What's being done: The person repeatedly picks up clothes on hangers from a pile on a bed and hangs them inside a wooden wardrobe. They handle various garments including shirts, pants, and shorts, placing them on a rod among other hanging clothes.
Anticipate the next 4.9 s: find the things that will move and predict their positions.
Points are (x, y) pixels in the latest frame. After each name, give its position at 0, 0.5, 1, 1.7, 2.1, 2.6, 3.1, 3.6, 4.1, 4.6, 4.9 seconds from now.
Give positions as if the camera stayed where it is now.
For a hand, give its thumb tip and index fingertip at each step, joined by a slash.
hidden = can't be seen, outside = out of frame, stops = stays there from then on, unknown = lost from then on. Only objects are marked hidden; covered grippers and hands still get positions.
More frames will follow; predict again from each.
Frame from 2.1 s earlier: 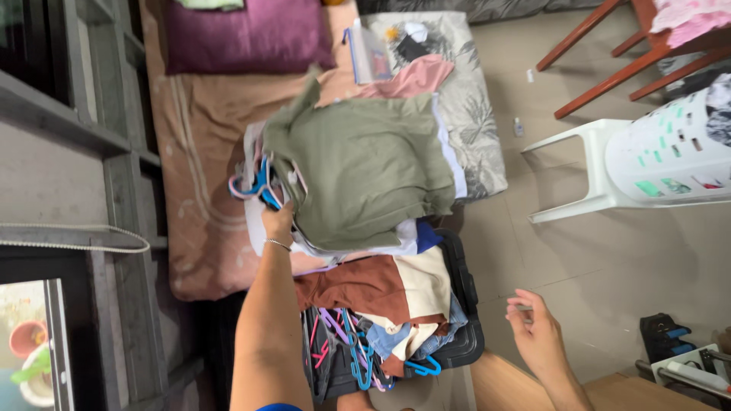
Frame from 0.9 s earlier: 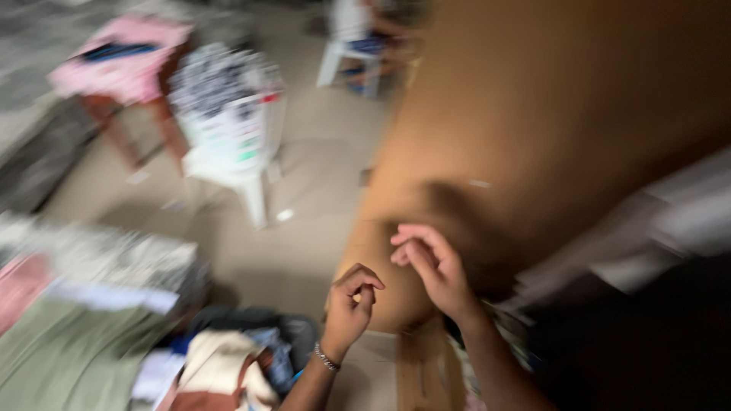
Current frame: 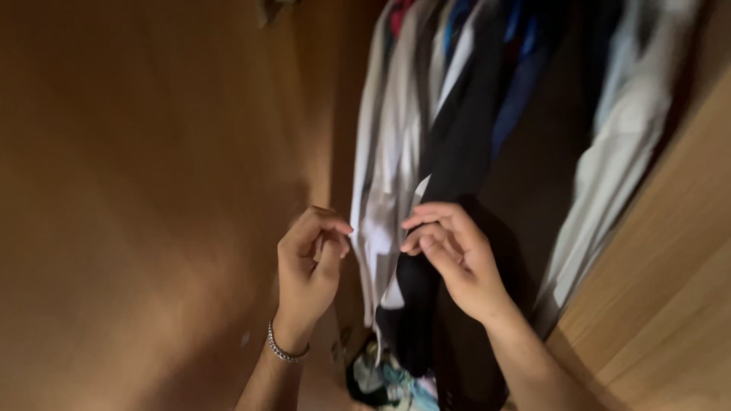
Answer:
white shirt on purple hanger: (365, 160) (315, 141) (337, 128) (318, 239) (299, 373) outside (417, 388) (468, 350) (610, 338) (557, 308) (560, 327)
white top on teal hanger: hidden hidden hidden hidden hidden hidden hidden hidden hidden (371, 72) (365, 170)
left hand: (334, 235)/(348, 230) (323, 4)/outside (353, 1)/(346, 4) (305, 209)/(305, 196) (287, 376)/(286, 367) outside (237, 328)/(257, 332) (348, 33)/(347, 4) outside outside (355, 104)/(364, 105)
right hand: (424, 237)/(415, 212) (369, 164)/(366, 131) (412, 121)/(411, 99) (363, 151)/(363, 111) (307, 240)/(312, 224) (361, 286)/(346, 271) (466, 306)/(433, 293) (524, 188)/(483, 165) outside/(709, 103) (561, 100)/(535, 92) (557, 170)/(530, 161)

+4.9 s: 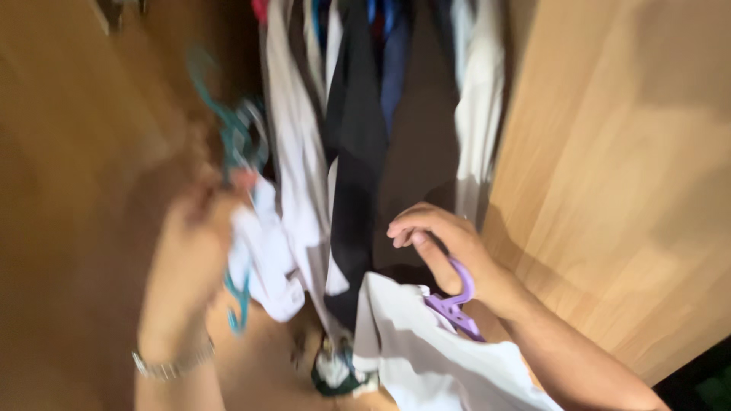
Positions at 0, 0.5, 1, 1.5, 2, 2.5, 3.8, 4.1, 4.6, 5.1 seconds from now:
white shirt on purple hanger: (440, 354) (489, 392) (522, 392) (526, 361) (558, 299) (572, 234) (514, 249) (463, 267) (456, 278) (450, 278)
white top on teal hanger: (260, 251) (444, 381) (470, 382) (494, 387) (530, 352) (531, 290) (471, 296) (431, 309) (414, 308) (408, 316)
checkered garment on teal hanger: (283, 151) (283, 151) (283, 151) (283, 151) (283, 151) (283, 151) (291, 184) (287, 201) (282, 162) (296, 253)
left hand: (238, 192)/(247, 186) (470, 383)/(450, 374) (527, 402)/(493, 392) (458, 356)/(445, 369) (311, 176)/(307, 180) outside (263, 76)/(274, 82) (266, 123)/(259, 105) (270, 61)/(277, 52) (280, 149)/(280, 157)
right hand: (419, 233)/(399, 229) (411, 273)/(406, 255) (435, 277)/(436, 271) (463, 260)/(449, 243) (489, 205)/(461, 178) (484, 112)/(481, 83) (452, 146)/(451, 113) (410, 174)/(408, 146) (402, 177)/(398, 151) (394, 177)/(392, 151)

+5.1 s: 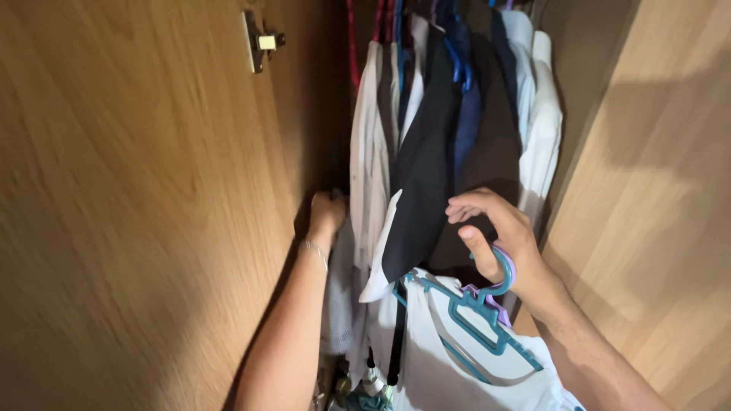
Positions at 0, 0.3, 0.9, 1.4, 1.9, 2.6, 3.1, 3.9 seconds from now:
white shirt on purple hanger: (514, 331) (514, 363) outside outside outside hidden hidden hidden
white top on teal hanger: (468, 365) (464, 393) outside outside outside hidden hidden hidden
checkered garment on teal hanger: (339, 285) (351, 320) outside outside outside hidden hidden hidden
left hand: (339, 187)/(338, 194) (350, 245)/(348, 234) outside outside outside unknown
right hand: (458, 225)/(456, 200) (446, 245)/(438, 236) (398, 373)/(396, 348) outside outside unknown

